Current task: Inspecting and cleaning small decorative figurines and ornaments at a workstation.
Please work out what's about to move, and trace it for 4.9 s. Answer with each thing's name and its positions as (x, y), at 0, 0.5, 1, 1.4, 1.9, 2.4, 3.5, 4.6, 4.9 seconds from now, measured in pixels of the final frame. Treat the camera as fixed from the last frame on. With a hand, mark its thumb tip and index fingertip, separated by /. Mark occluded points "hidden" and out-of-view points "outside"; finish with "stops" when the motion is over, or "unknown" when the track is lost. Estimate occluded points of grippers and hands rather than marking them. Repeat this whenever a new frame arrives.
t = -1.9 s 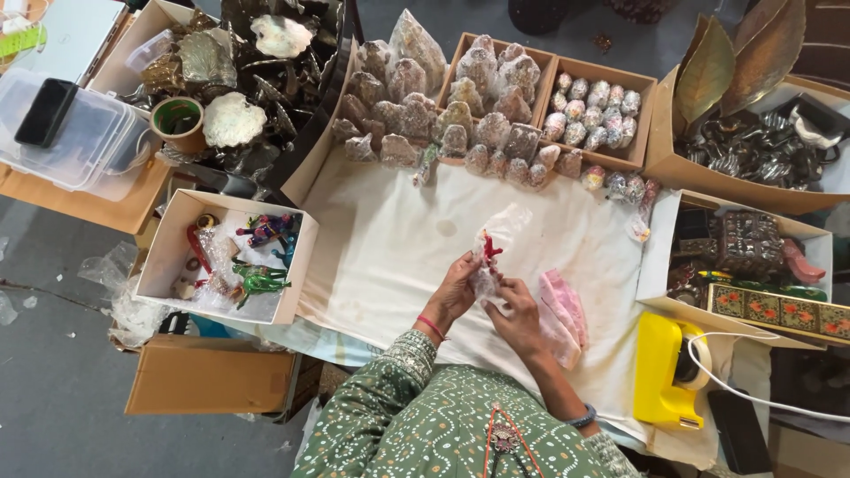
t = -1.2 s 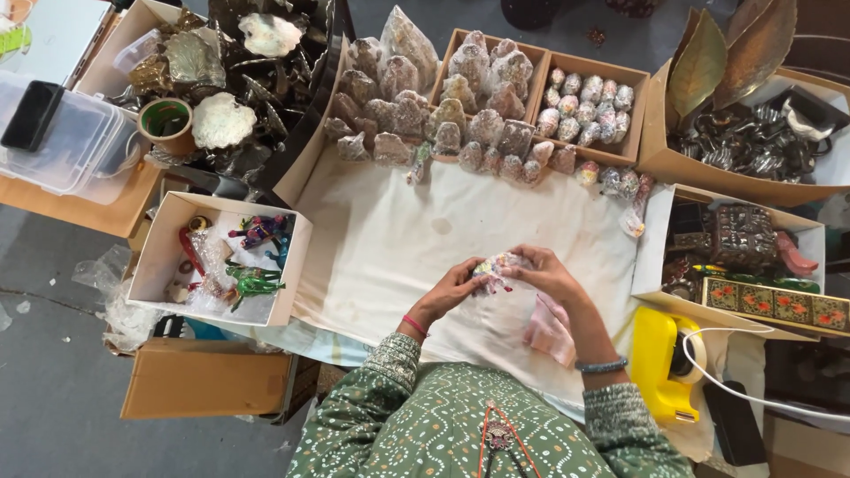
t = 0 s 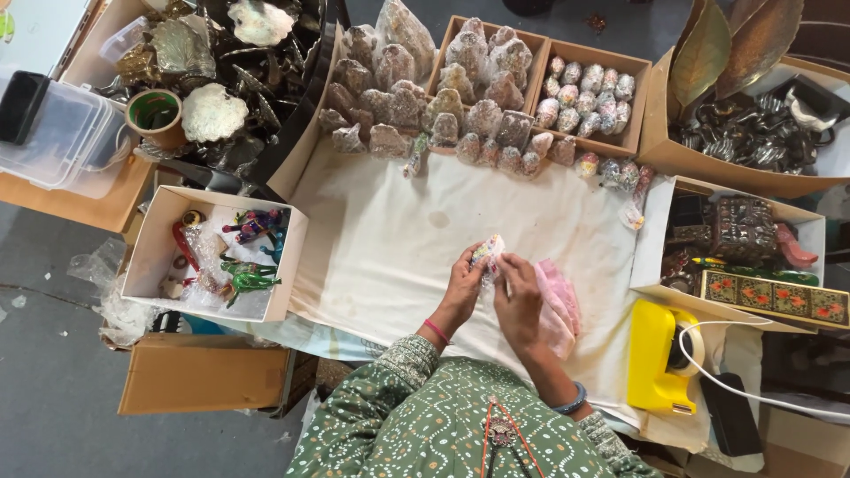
red figurine in clear plastic wrap: (489, 255) (491, 257) (487, 261) (490, 273) (501, 263) (497, 274) (488, 266) (488, 275) (490, 280)
left hand: (484, 257)/(488, 242) (485, 253)/(492, 239) (478, 254)/(492, 250) (485, 260)/(504, 265) (498, 264)/(505, 259) (497, 272)/(507, 259) (485, 253)/(487, 250) (488, 269)/(492, 264) (491, 276)/(498, 274)
right hand: (497, 274)/(497, 259) (503, 276)/(504, 266) (494, 276)/(491, 260) (494, 269)/(508, 258) (501, 269)/(509, 246) (499, 280)/(508, 274) (498, 295)/(495, 277) (501, 270)/(502, 266) (500, 270)/(503, 267)

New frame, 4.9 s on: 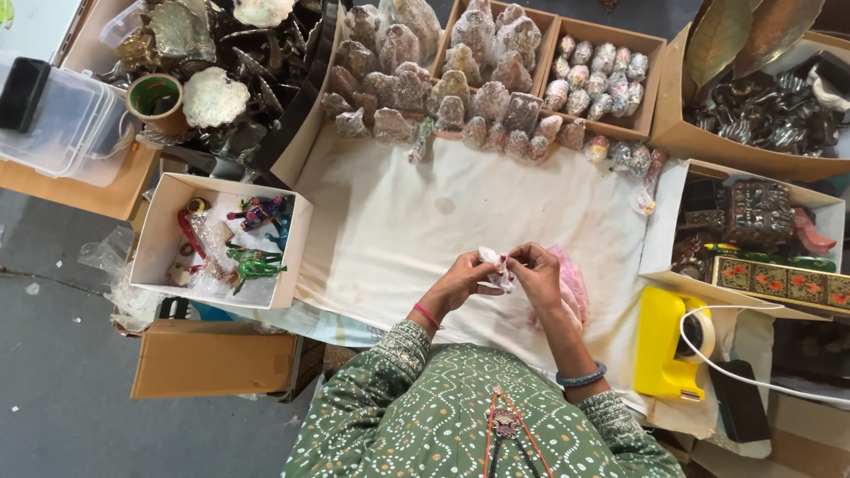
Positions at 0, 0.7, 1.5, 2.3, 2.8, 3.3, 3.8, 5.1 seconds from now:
red figurine in clear plastic wrap: (497, 267) (493, 269) (490, 269) (498, 283) (495, 273) (490, 264) (487, 261) (486, 253)
left hand: (497, 263)/(504, 261) (489, 260)/(497, 260) (490, 260)/(500, 261) (497, 278)/(508, 264) (497, 266)/(500, 262) (485, 252)/(488, 248) (485, 251)/(490, 247) (481, 245)/(481, 242)
right hand: (507, 257)/(510, 253) (508, 271)/(506, 264) (510, 269)/(514, 251) (511, 270)/(510, 261) (510, 274)/(516, 260) (507, 286)/(516, 266) (503, 279)/(502, 274) (501, 274)/(509, 265)

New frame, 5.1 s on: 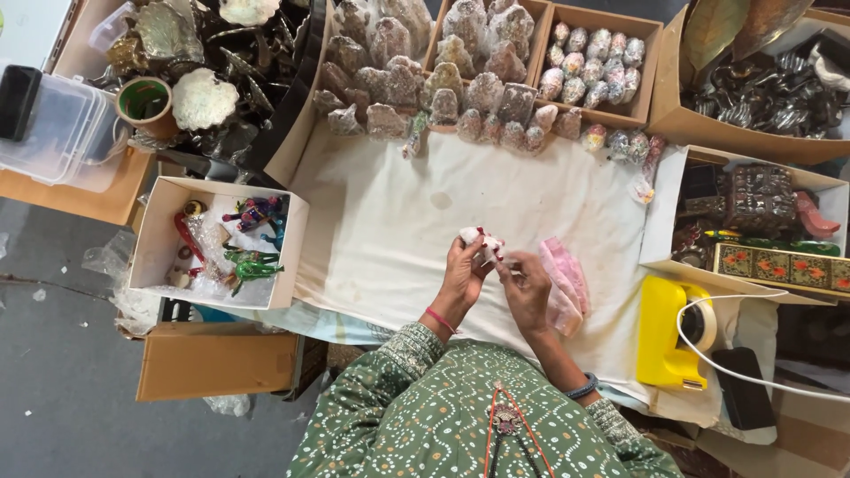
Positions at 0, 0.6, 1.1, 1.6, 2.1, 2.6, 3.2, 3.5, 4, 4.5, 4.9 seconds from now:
red figurine in clear plastic wrap: (483, 244) (490, 256) (489, 253) (495, 254) (489, 246) (491, 246) (497, 251) (497, 252) (498, 255) (502, 256) (495, 253)
left hand: (479, 236)/(478, 232) (489, 243)/(497, 247) (490, 243)/(497, 243) (490, 240)/(498, 239) (482, 232)/(489, 232) (486, 235)/(493, 233) (500, 244)/(507, 246) (501, 245)/(509, 244) (494, 246)/(499, 251) (502, 249)/(509, 248) (495, 244)/(501, 246)
right hand: (499, 265)/(507, 255) (500, 272)/(503, 257) (499, 275)/(495, 257) (505, 259)/(502, 254) (491, 268)/(501, 249) (504, 266)/(503, 262) (491, 268)/(507, 253) (494, 271)/(504, 243) (487, 269)/(500, 243) (495, 278)/(515, 236) (499, 273)/(500, 262)

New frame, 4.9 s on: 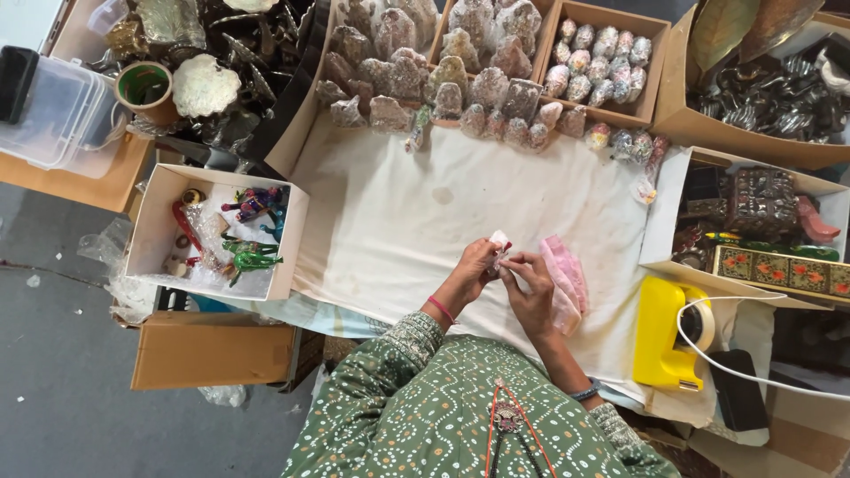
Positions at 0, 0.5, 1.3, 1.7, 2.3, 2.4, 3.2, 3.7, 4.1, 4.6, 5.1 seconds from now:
red figurine in clear plastic wrap: (498, 251) (491, 254) (499, 253) (505, 256) (473, 247) (480, 248) (487, 256) (487, 256) (487, 259) (492, 263) (516, 266)
piece of clear tape: hidden hidden hidden hidden hidden hidden hidden (709, 363) (698, 385) (680, 389) (571, 305)
left hand: (498, 242)/(503, 244) (491, 249)/(495, 249) (500, 255)/(506, 239) (504, 251)/(514, 244) (478, 240)/(478, 233) (485, 237)/(485, 233) (489, 242)/(491, 240) (491, 243)/(490, 241) (492, 246)/(492, 243) (495, 250)/(495, 247) (518, 258)/(516, 251)
right hand: (502, 271)/(503, 260) (493, 281)/(487, 268) (498, 270)/(520, 240) (504, 269)/(514, 249) (588, 320)/(593, 305) (607, 329)/(616, 312) (696, 366)/(698, 363) (713, 369)/(713, 370) (703, 390)/(702, 388) (682, 396)/(686, 394) (580, 311)/(581, 308)

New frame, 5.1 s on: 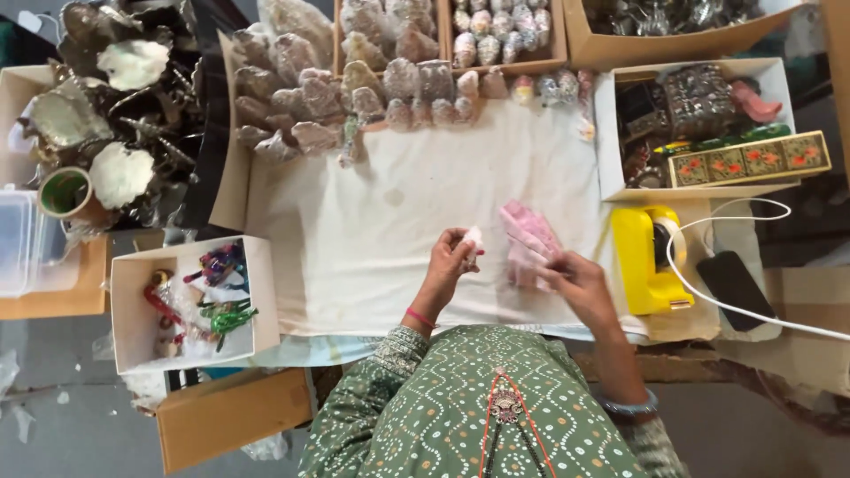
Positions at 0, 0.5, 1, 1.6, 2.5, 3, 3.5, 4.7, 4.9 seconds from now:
red figurine in clear plastic wrap: (471, 248) (465, 245) (464, 245) (457, 249) (452, 247) (459, 250) (457, 230) (446, 214) (451, 216)
piece of clear tape: (534, 270) (476, 241) hidden hidden hidden hidden hidden hidden hidden
left hand: (470, 240)/(469, 232) (469, 244)/(465, 233) (466, 239)/(466, 232) (451, 232)/(463, 234) (440, 232)/(465, 226) (451, 233)/(471, 232) (442, 225)/(453, 212) (449, 223)/(439, 215) (455, 227)/(443, 219)
right hand: (543, 273)/(545, 269) (479, 246)/(482, 241) (473, 240)/(480, 234) (460, 239)/(476, 211) (485, 231)/(487, 214) (464, 238)/(464, 224) (466, 240)/(467, 228) (463, 220)/(472, 203) (451, 228)/(463, 205)

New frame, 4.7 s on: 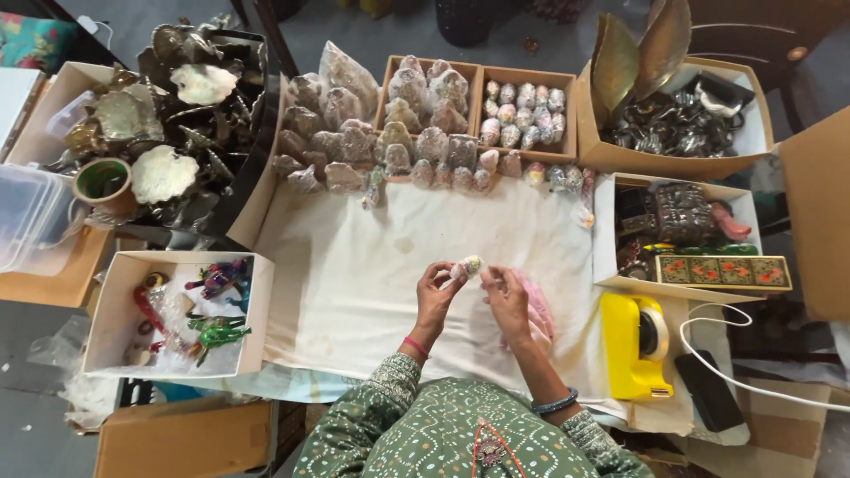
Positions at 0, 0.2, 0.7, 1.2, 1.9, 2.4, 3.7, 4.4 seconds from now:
red figurine in clear plastic wrap: (465, 268) (471, 271) (478, 277) (539, 251) (569, 220) (569, 214) (559, 206) (559, 206)
pink cloth: (534, 308) (534, 308) (534, 308) (534, 308) (534, 308) (534, 308) (534, 308) (513, 320)
left hand: (467, 277)/(458, 268) (472, 282)/(461, 272) (477, 289)/(471, 279) (433, 298)/(419, 282) (434, 300)/(418, 283) (434, 301)/(418, 283) (434, 297)/(417, 281) (422, 349)/(412, 327)
right hand: (481, 277)/(489, 263) (469, 281)/(481, 263) (471, 286)/(482, 265) (534, 259)/(542, 241) (558, 222)/(569, 206) (558, 220)/(570, 200) (534, 241)/(553, 230) (516, 311)/(523, 300)

